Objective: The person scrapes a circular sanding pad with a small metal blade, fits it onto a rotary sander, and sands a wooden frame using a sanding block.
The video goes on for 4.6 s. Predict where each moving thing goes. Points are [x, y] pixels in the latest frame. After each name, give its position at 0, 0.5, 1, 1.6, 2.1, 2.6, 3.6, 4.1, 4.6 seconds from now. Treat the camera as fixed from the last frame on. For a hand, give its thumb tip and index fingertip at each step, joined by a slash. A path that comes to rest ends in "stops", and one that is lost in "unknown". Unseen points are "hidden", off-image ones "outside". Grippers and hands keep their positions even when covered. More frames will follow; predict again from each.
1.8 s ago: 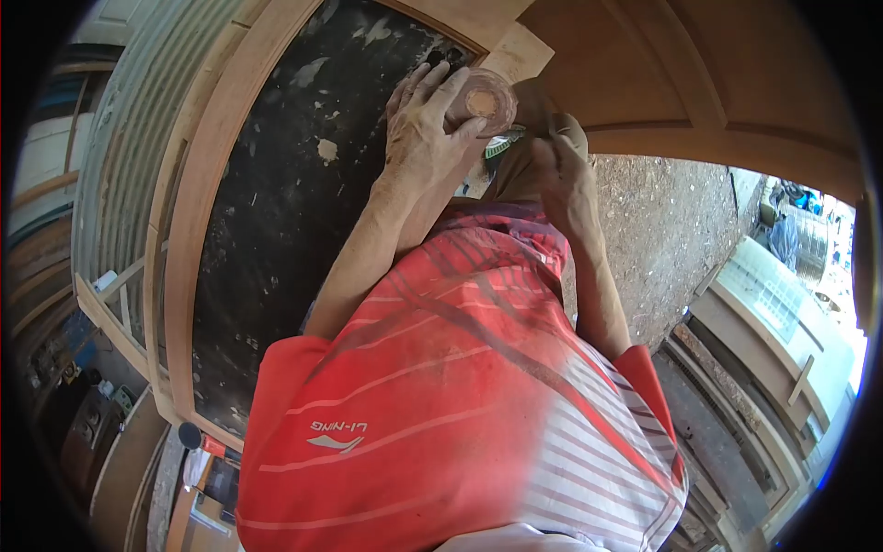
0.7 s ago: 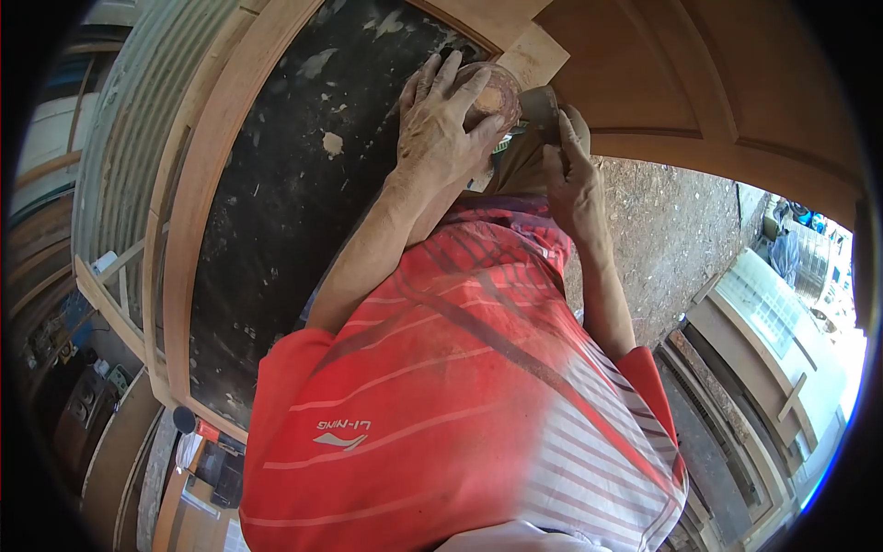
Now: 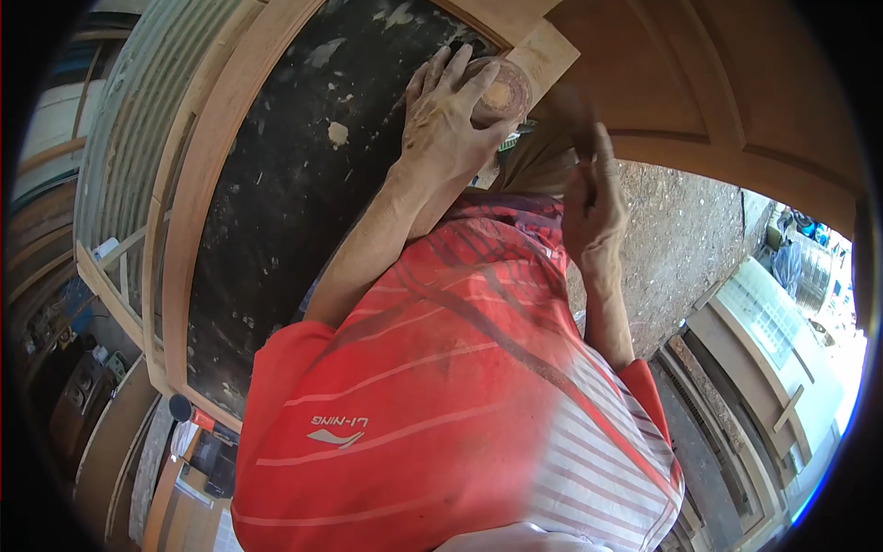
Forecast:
small metal scraper blade: [575, 121] [549, 133] [536, 143] [550, 136] [545, 131] [545, 128] [527, 127] [524, 122] [522, 120]
right hand: [575, 169]/[597, 124] [560, 175]/[564, 134] [547, 183]/[551, 155] [553, 182]/[559, 157] [556, 169]/[561, 145] [553, 167]/[557, 147] [538, 172]/[539, 130] stops

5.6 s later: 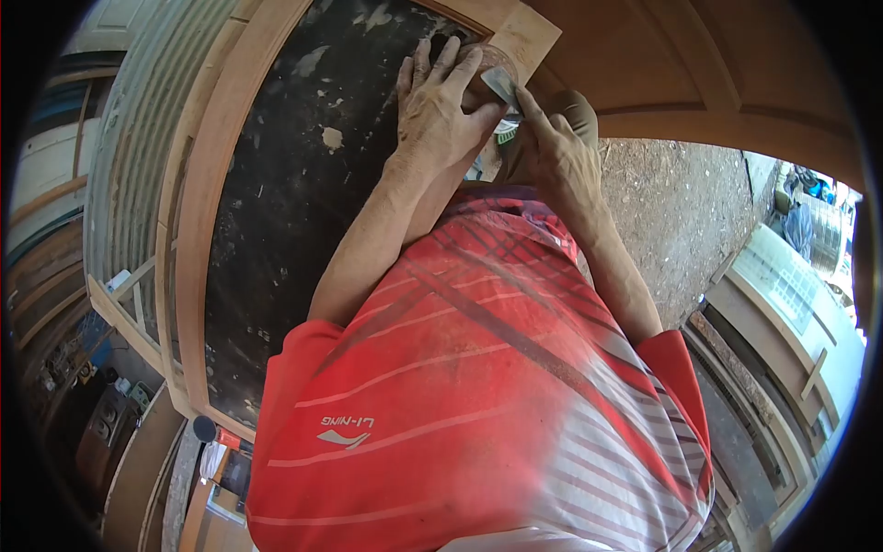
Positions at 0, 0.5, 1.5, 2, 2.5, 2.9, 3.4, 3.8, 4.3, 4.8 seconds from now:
round reddish-brown sanding pad: [483, 79] [482, 78] [484, 78] [484, 78] [485, 107] [487, 106] [486, 105] [476, 97] stops
small metal scraper blade: [505, 91] [496, 83] [509, 81] [511, 74] [513, 139] [515, 113] [513, 96] [531, 114] [515, 119] [516, 116]
right hand: [526, 125]/[519, 83] [516, 116]/[509, 79] [522, 123]/[522, 85] [527, 110]/[525, 76] [529, 178]/[526, 139] [532, 153]/[530, 115] [533, 134]/[532, 100] [545, 153]/[544, 120] [534, 151]/[529, 119] [536, 151]/[532, 119]

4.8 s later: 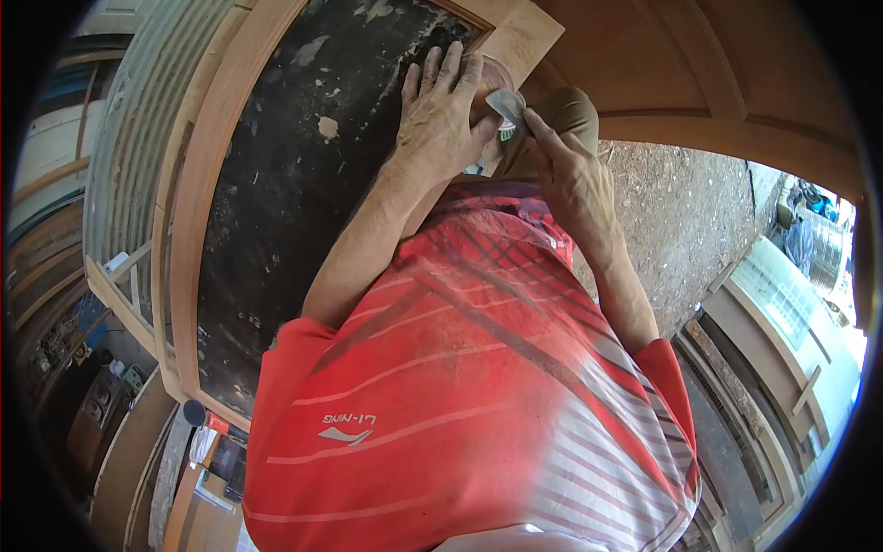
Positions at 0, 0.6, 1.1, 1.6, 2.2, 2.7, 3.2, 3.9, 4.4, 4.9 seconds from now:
round reddish-brown sanding pad: [479, 90] [480, 90] [478, 91] [479, 92] [477, 93] [475, 96] [473, 97] [468, 104] stops
small metal scraper blade: [513, 112] [558, 88] [525, 116] [528, 116] [530, 121] [556, 104] [524, 119] [501, 104] [485, 109] [485, 105]
left hand: [496, 118]/[471, 53] [492, 121]/[472, 53] [494, 120]/[474, 53] [492, 121]/[475, 55] [489, 122]/[473, 57] [484, 127]/[478, 63] [487, 121]/[469, 57] [483, 142]/[470, 107] [476, 140]/[437, 86] [477, 138]/[436, 84]
right hand: [532, 148]/[529, 116] [556, 121]/[563, 91] [534, 155]/[532, 142] [534, 153]/[537, 137] [540, 151]/[542, 136] [539, 158]/[542, 134] [537, 157]/[537, 133] [524, 150]/[512, 109] [510, 160]/[493, 118] [510, 145]/[498, 106]

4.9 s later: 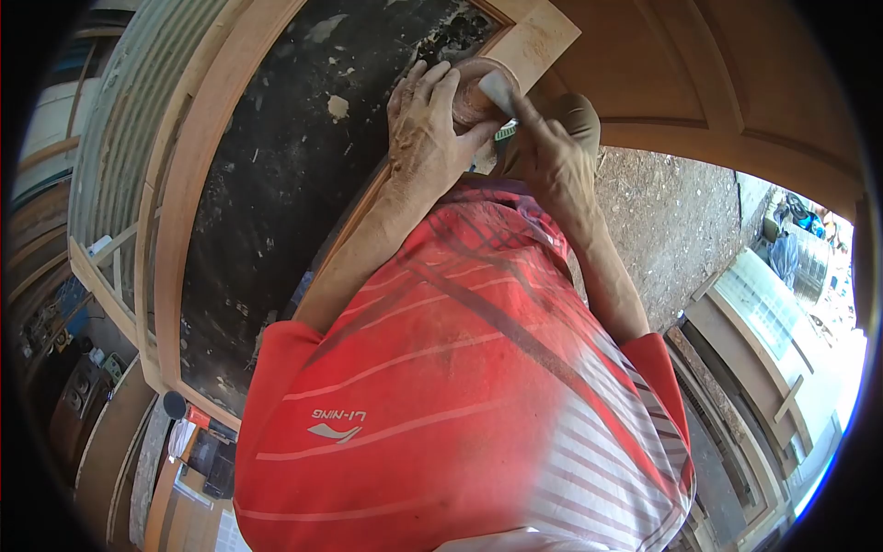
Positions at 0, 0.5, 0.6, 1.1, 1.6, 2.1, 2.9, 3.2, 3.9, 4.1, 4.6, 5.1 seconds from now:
round reddish-brown sanding pad: [480, 94] [482, 95] [480, 95] [481, 94] [482, 94] [482, 93] [475, 60] [473, 81] stops
small metal scraper blade: [502, 97] [493, 112] [510, 95] [499, 98] [495, 114] [514, 107] [550, 114] [514, 133] [507, 109] [505, 104] [507, 106] [506, 112]
left hand: [490, 129]/[455, 72] [489, 127]/[458, 69] [490, 129]/[457, 72] [491, 128]/[458, 74] [490, 125]/[457, 71] [491, 125]/[456, 72] [463, 76]/[446, 69] [457, 106]/[417, 77] [481, 107]/[475, 61] stops
right hand: [523, 138]/[515, 99] [517, 144]/[511, 103] [524, 135]/[522, 94] [522, 138]/[516, 95] [522, 148]/[511, 105] [536, 141]/[535, 103] [551, 146]/[562, 124] [528, 169]/[530, 133] [522, 151]/[523, 116] stops

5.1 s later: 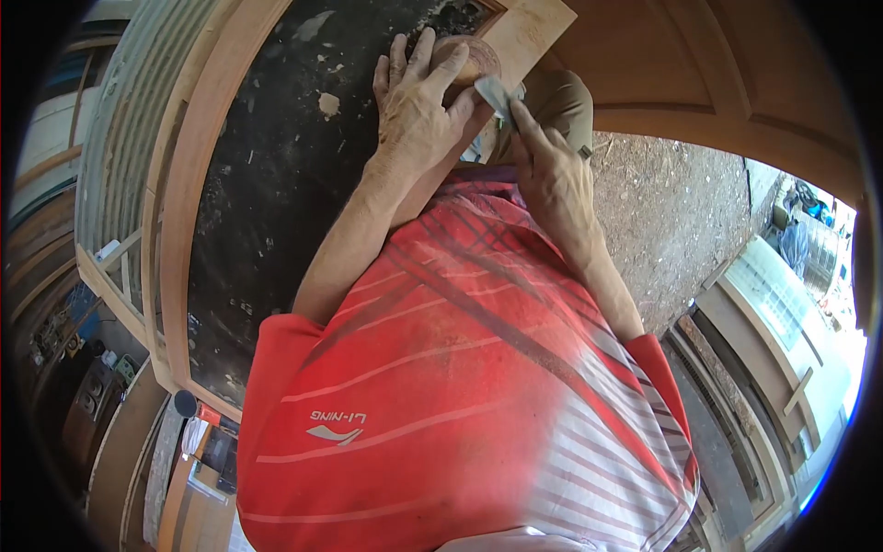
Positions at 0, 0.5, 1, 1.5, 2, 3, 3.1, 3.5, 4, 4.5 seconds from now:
round reddish-brown sanding pad: [464, 70] [464, 70] [484, 110] [481, 106] [479, 105] [480, 105] [480, 103] [473, 109] [474, 105] [474, 101]
small metal scraper blade: [499, 101] [498, 104] [503, 134] [493, 111] [473, 110] [492, 94] [477, 109] [525, 107] [519, 94] [518, 90]
left hand: [472, 93]/[464, 47] [469, 93]/[464, 49] [482, 138]/[461, 72] [472, 134]/[468, 91] [476, 137]/[460, 112] [481, 137]/[465, 108] [479, 134]/[462, 106] [458, 137]/[462, 98] [474, 115]/[466, 85] [472, 113]/[466, 82]
right hand: [518, 139]/[515, 103] [516, 140]/[514, 106] [521, 173]/[519, 135] [513, 147]/[510, 107] [496, 148]/[491, 106] [506, 132]/[506, 95] [498, 150]/[494, 112] [542, 140]/[537, 123] [531, 131]/[521, 103] [531, 129]/[518, 105]

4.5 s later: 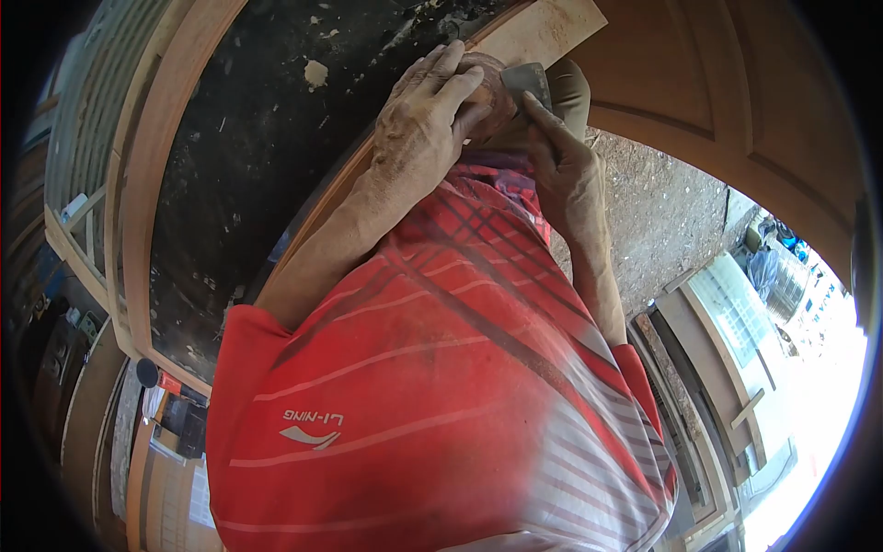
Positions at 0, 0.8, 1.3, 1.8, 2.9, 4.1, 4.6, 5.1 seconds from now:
small metal scraper blade: [530, 90] [530, 89] [515, 77] [520, 77] [512, 61] [518, 101] [508, 99] [481, 118]
left hand: [475, 106]/[476, 72] [471, 107]/[479, 70] [479, 103]/[472, 40] [480, 102]/[473, 39] [474, 95]/[466, 32] [467, 69]/[448, 53] [465, 70]/[444, 56] [464, 59]/[444, 49]
right hand: [536, 135]/[527, 105] [541, 131]/[530, 102] [528, 116]/[519, 85] [533, 115]/[523, 83] [521, 96]/[513, 64] [523, 142]/[536, 90] [517, 145]/[525, 92] [499, 157]/[500, 105]

